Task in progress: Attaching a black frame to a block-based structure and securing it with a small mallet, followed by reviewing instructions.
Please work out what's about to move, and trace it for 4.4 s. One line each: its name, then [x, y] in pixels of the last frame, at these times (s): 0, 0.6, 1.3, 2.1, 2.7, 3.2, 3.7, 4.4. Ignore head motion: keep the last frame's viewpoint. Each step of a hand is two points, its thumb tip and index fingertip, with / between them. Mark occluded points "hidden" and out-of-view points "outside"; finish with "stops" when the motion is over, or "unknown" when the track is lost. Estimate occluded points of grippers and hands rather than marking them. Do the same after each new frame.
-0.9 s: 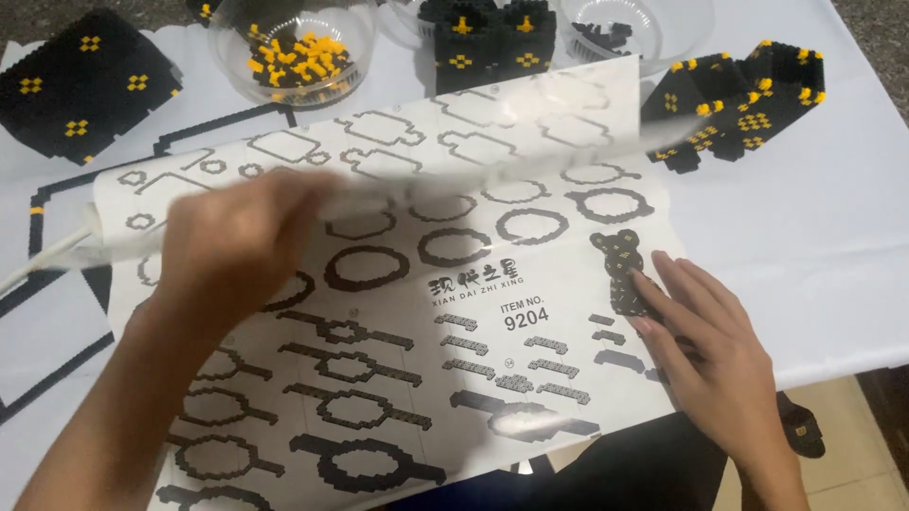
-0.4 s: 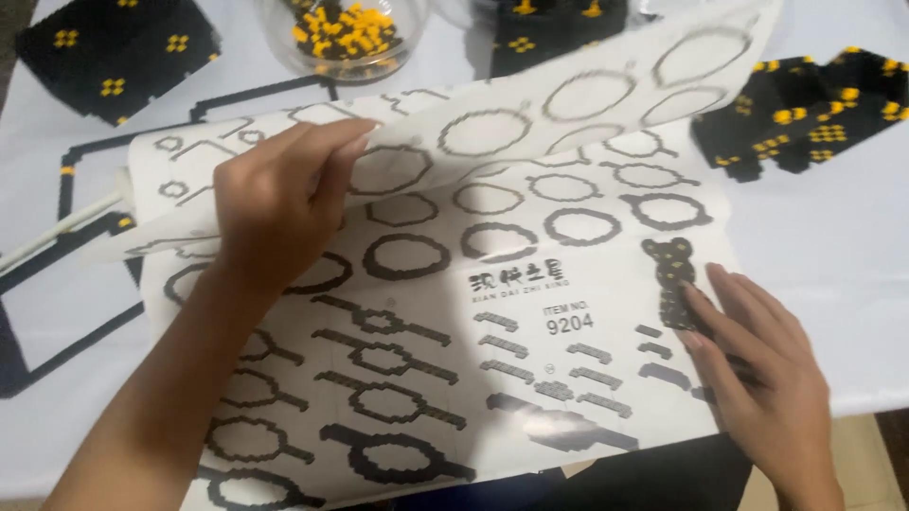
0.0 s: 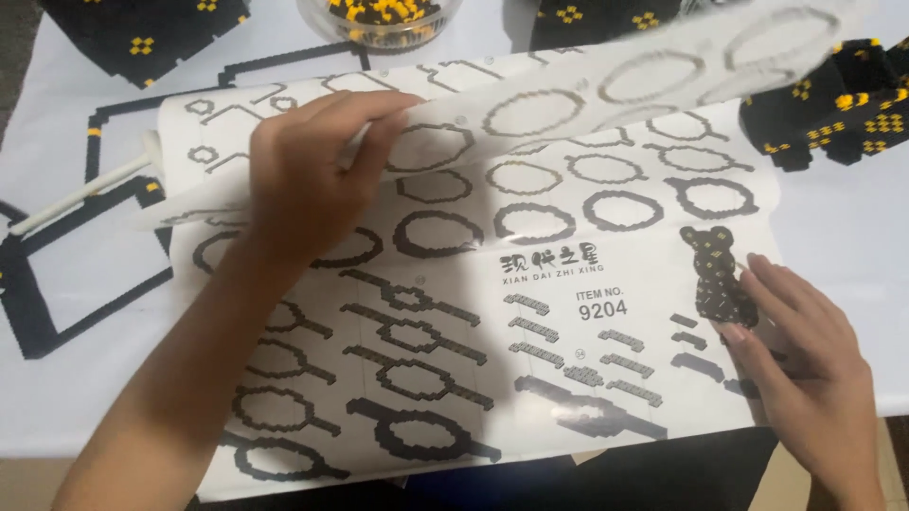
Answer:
white printed instruction sheet: [476, 277] [465, 266] [453, 254] [448, 251] [470, 318] [499, 315] [464, 273] [486, 266]
black box-shaped block structure with yellow flower marks: [145, 26] [145, 26] [145, 26] [145, 26] [145, 26] [145, 26] [145, 26] outside
left hand: [399, 114]/[412, 107] [442, 207]/[436, 229] [395, 137]/[384, 34] [407, 124]/[398, 60] [411, 285]/[403, 292] [378, 398]/[395, 365] [401, 420]/[383, 331] [165, 49]/outside
right hand: [727, 337]/[744, 278] [724, 340]/[746, 263] [691, 340]/[724, 255] [669, 279]/[697, 220] [630, 267]/[617, 215] [806, 224]/[778, 166] [725, 222]/[682, 160] [510, 196]/[483, 136]

